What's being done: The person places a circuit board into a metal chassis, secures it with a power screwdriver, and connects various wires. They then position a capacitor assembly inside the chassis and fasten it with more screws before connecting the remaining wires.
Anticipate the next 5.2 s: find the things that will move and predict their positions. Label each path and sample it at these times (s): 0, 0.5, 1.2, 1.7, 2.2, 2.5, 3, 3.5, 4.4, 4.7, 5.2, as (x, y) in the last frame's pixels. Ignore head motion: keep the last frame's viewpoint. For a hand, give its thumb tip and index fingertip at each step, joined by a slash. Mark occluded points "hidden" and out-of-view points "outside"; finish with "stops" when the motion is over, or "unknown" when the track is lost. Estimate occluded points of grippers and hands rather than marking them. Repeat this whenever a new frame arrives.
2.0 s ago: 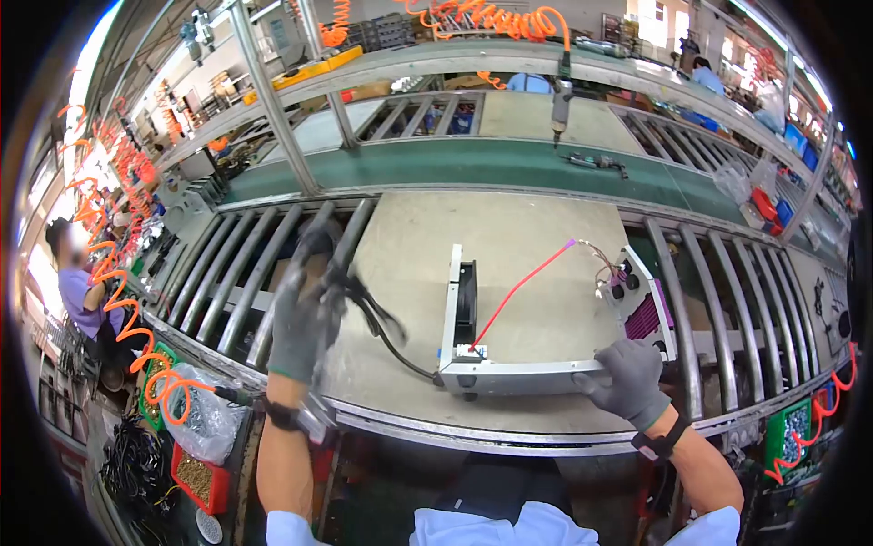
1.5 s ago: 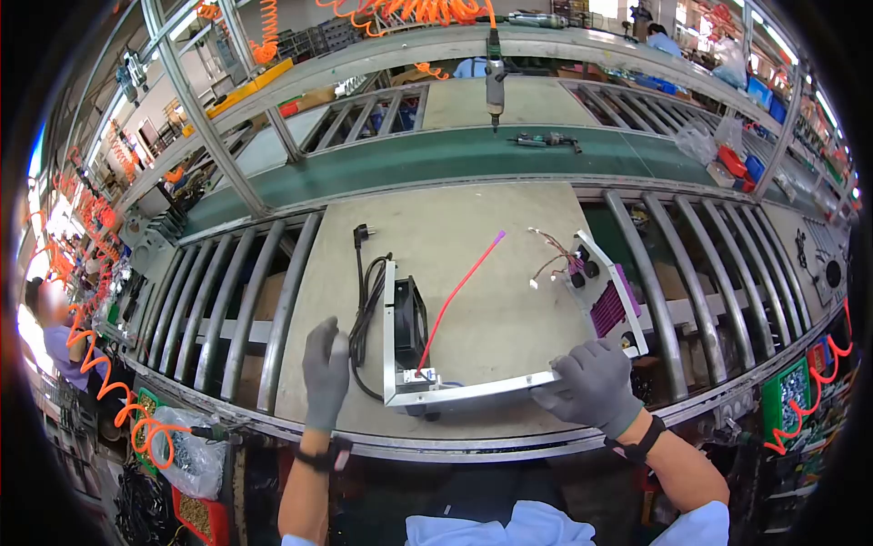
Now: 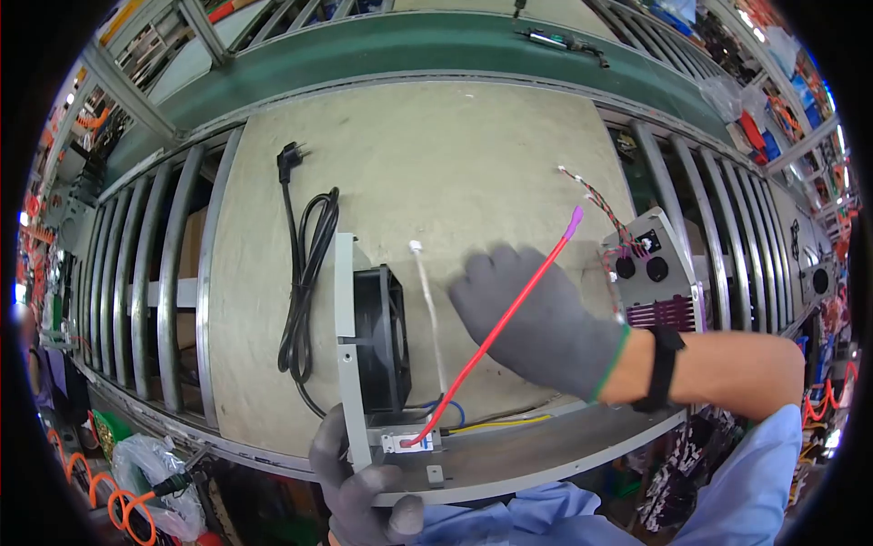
grey metal chassis with fan: (505, 430) (515, 428) (512, 368) (485, 378) (513, 384) stops
silver pneumatic screwdriver: hidden hidden hidden hidden hidden hidden hidden hidden hidden (714, 450) (616, 465)
left hand: (420, 502)/(389, 461) (425, 501)/(396, 469) (342, 529)/(301, 512) (185, 545)/(175, 537) (158, 533)/(157, 530) outside/(190, 534) outside outside (515, 452)/(516, 440) (508, 452)/(512, 441) (460, 484)/(459, 478)
right hand: (482, 321)/(479, 300) (474, 361)/(480, 354) (529, 467)/(561, 451) (531, 484)/(552, 463) (607, 529)/(612, 527) (610, 500)/(612, 491) (626, 466)/(625, 463) (668, 437)/(675, 427) (708, 418)/(725, 395) (711, 470)/(725, 459) (619, 500)/(631, 483)

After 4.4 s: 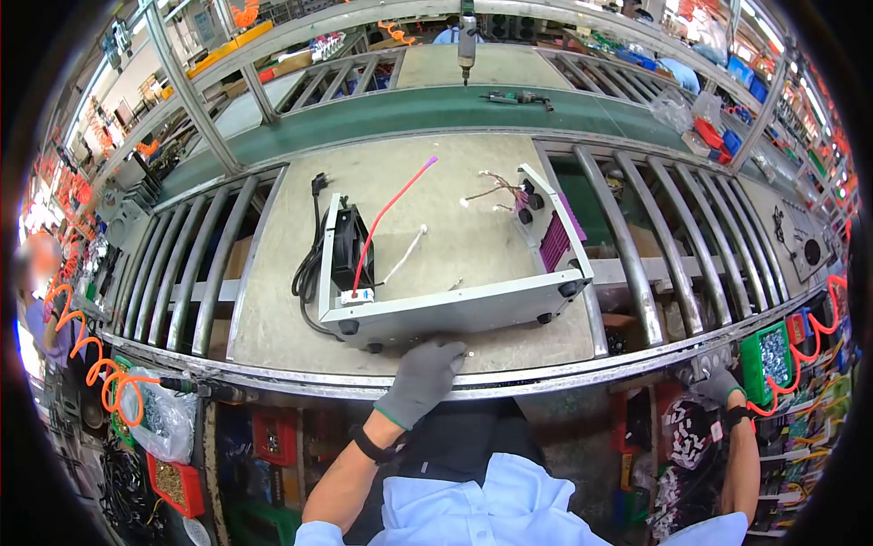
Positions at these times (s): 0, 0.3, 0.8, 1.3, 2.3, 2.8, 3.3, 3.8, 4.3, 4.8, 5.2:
silver pneumatic screwdriver: hidden (699, 405) (568, 395) (548, 389) (548, 389) (537, 399) (547, 400) (546, 399) (542, 401) (542, 401) (501, 447)
left hand: (460, 359)/(461, 349) (454, 358)/(457, 349) (408, 366)/(407, 359) (422, 376)/(420, 371) (158, 480)/(154, 477) (152, 418)/(150, 410) (154, 418)/(153, 414) (270, 442)/(275, 435) (440, 357)/(442, 348) (473, 360)/(474, 349) (442, 386)/(450, 390)
right hand: (694, 387)/(710, 365) (700, 424)/(718, 414) (577, 430)/(594, 422) (556, 426)/(568, 424) (547, 433)/(551, 413) (536, 442)/(539, 418) (544, 437)/(546, 412) (540, 442)/(551, 428) (534, 440)/(548, 430) (532, 441)/(546, 433) (501, 489)/(520, 466)

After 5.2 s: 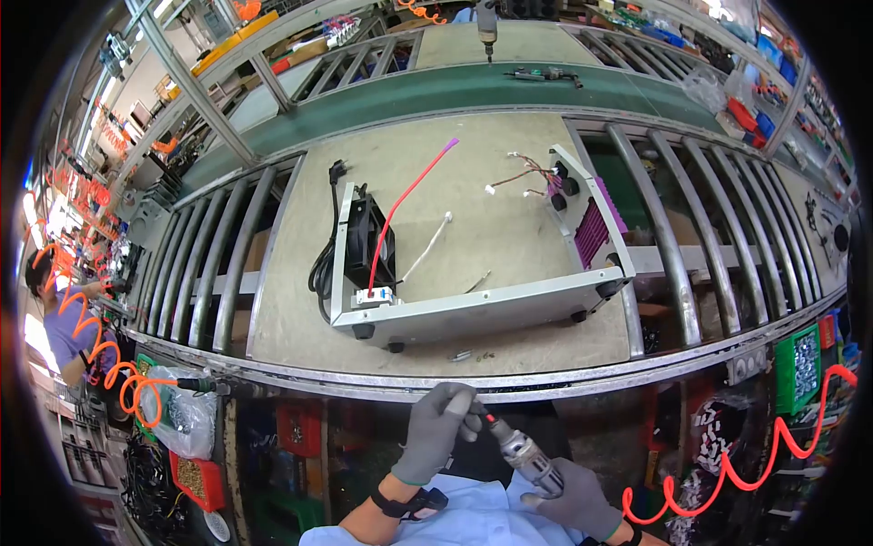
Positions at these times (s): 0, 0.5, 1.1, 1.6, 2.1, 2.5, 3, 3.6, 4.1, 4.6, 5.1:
silver pneumatic screwdriver: (525, 456) (502, 466) (510, 477) (525, 449) (550, 429) (555, 416) (552, 411) (547, 414) (549, 430) (555, 448) (559, 419)
left hand: (465, 392)/(474, 395) (430, 400)/(441, 405) (446, 406)/(456, 412) (473, 391)/(474, 391) (452, 364)/(456, 354) (470, 268)/(475, 268) (523, 263)/(517, 273) (523, 273)/(517, 284) (503, 263)/(514, 263) (529, 320)/(533, 337) (494, 257)/(499, 243)
right hand: (522, 501)/(543, 476) (499, 514)/(512, 484) (519, 523)/(512, 508) (513, 499)/(531, 468) (532, 478)/(548, 454) (532, 464)/(549, 447) (527, 464)/(544, 448) (518, 467)/(540, 450) (515, 489)/(547, 458) (525, 509)/(553, 470) (538, 475)/(552, 452)

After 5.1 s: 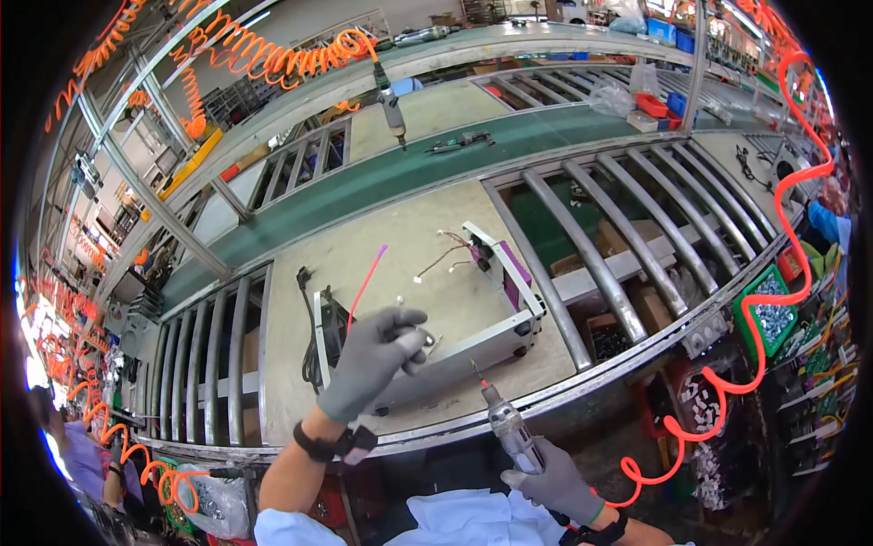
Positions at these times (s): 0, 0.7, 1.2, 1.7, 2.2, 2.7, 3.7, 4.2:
silver pneumatic screwdriver: (511, 433) (506, 428) (503, 424) (498, 427) (515, 431) (517, 447) (484, 483) (496, 461)
left hand: (418, 334)/(424, 323) (453, 333)/(448, 338) (458, 342)/(455, 346) (464, 340)/(454, 350) (441, 321)/(436, 315) (459, 400)/(459, 393) (422, 441)/(430, 445) (431, 416)/(428, 404)
right hand: (504, 476)/(517, 459) (498, 470)/(514, 451) (493, 469)/(508, 454) (490, 463)/(502, 457) (503, 466)/(519, 455) (511, 481)/(526, 467) (494, 518)/(501, 500) (493, 496)/(506, 475)

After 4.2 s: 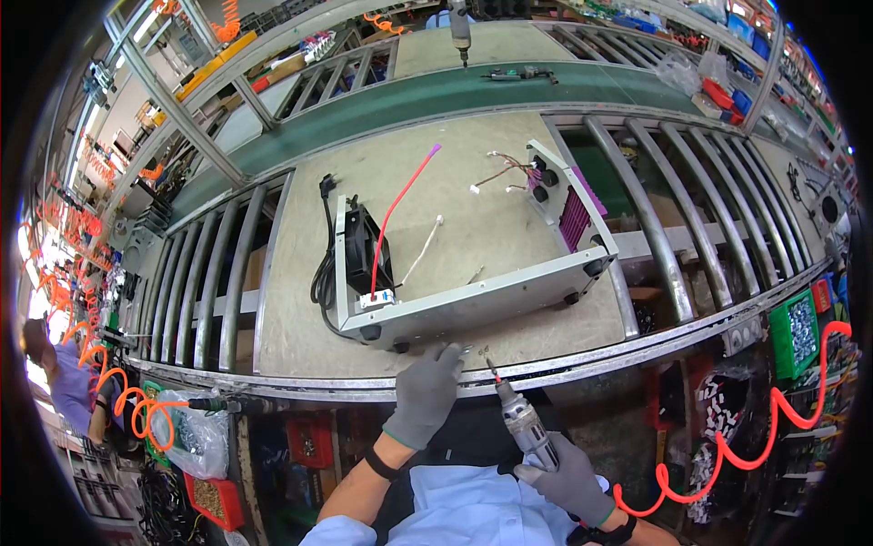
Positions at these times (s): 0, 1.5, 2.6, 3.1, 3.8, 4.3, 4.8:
silver pneumatic screwdriver: (527, 429) (474, 415) (451, 410) (452, 410) (480, 422) (546, 430) (522, 434)
left hand: (459, 362)/(459, 347) (405, 281)/(405, 286) (424, 297)/(423, 300) (424, 298)/(421, 302) (433, 270)/(428, 255) (495, 351)/(491, 344) (485, 354)/(489, 366)
right hand: (518, 472)/(533, 447) (459, 460)/(476, 444) (439, 460)/(449, 453) (441, 455)/(446, 443) (468, 471)/(483, 458) (535, 467)/(543, 455) (514, 478)/(525, 455)

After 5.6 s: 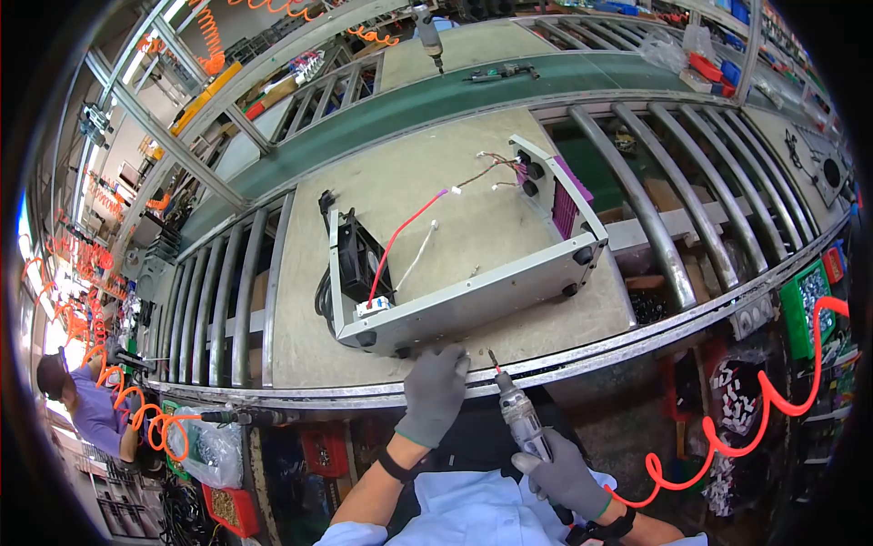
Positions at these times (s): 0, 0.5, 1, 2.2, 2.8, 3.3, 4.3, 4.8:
silver pneumatic screwdriver: (524, 423) (483, 410) (477, 411) (462, 407) (513, 415) (543, 418) (523, 436) (549, 395)
left hand: (465, 360)/(460, 350) (394, 315)/(402, 301) (432, 261)/(431, 268) (416, 316)/(417, 313) (469, 250)/(461, 247) (479, 348)/(478, 345) (470, 368)/(480, 375) (462, 352)/(461, 345)
right hand: (515, 460)/(525, 451) (475, 446)/(487, 437) (468, 444)/(480, 436) (456, 439)/(462, 442) (505, 456)/(516, 447) (533, 458)/(545, 445) (530, 478)/(534, 465) (542, 430)/(550, 421)

